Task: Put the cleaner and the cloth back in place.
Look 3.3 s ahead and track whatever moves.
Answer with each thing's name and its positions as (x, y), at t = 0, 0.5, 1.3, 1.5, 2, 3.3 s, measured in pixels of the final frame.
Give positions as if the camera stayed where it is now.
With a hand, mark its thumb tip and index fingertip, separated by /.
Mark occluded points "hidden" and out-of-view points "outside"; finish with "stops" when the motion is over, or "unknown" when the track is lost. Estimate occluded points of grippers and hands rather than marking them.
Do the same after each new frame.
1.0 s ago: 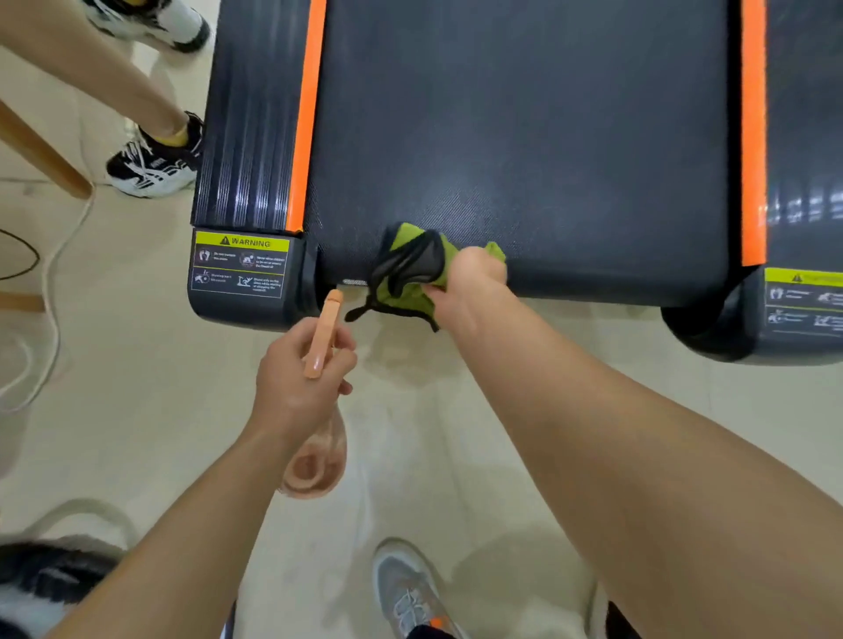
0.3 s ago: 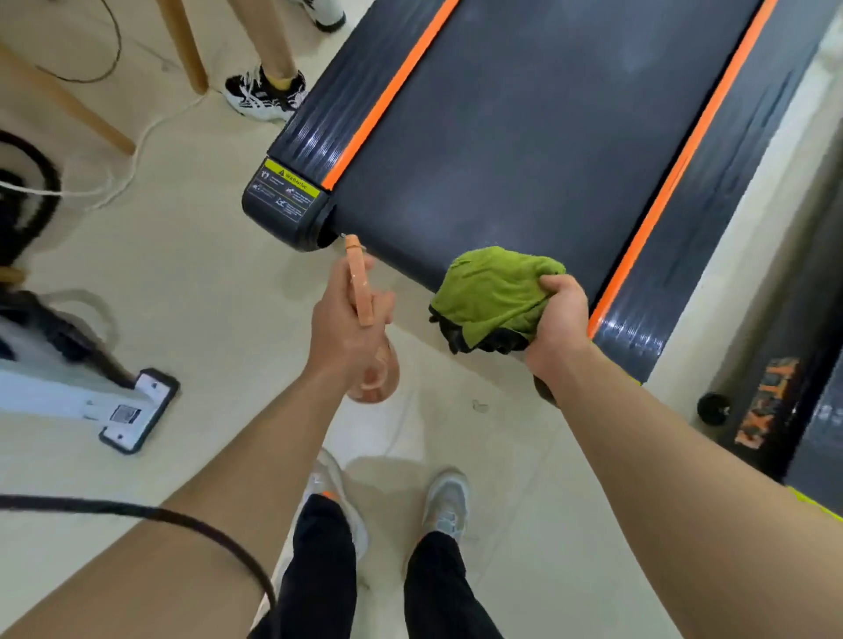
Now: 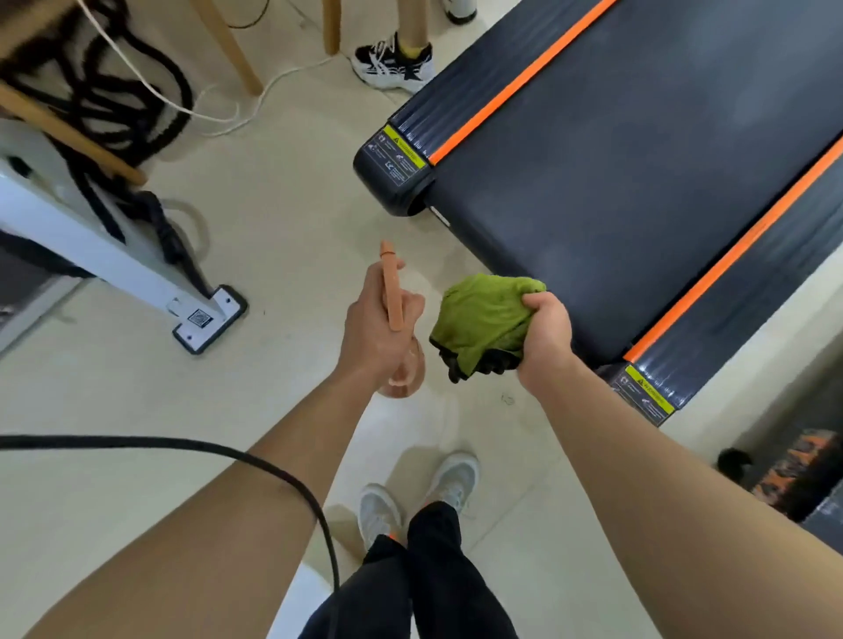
peach spray bottle: (398, 336) (237, 470) outside outside outside outside
green cloth with black trim: (483, 323) (296, 453) outside outside outside outside
left hand: (413, 295)/(406, 266) (224, 440)/(203, 414) outside outside outside outside
right hand: (521, 299)/(507, 300) (318, 414)/(298, 426) outside outside outside (324, 608)/(327, 603)

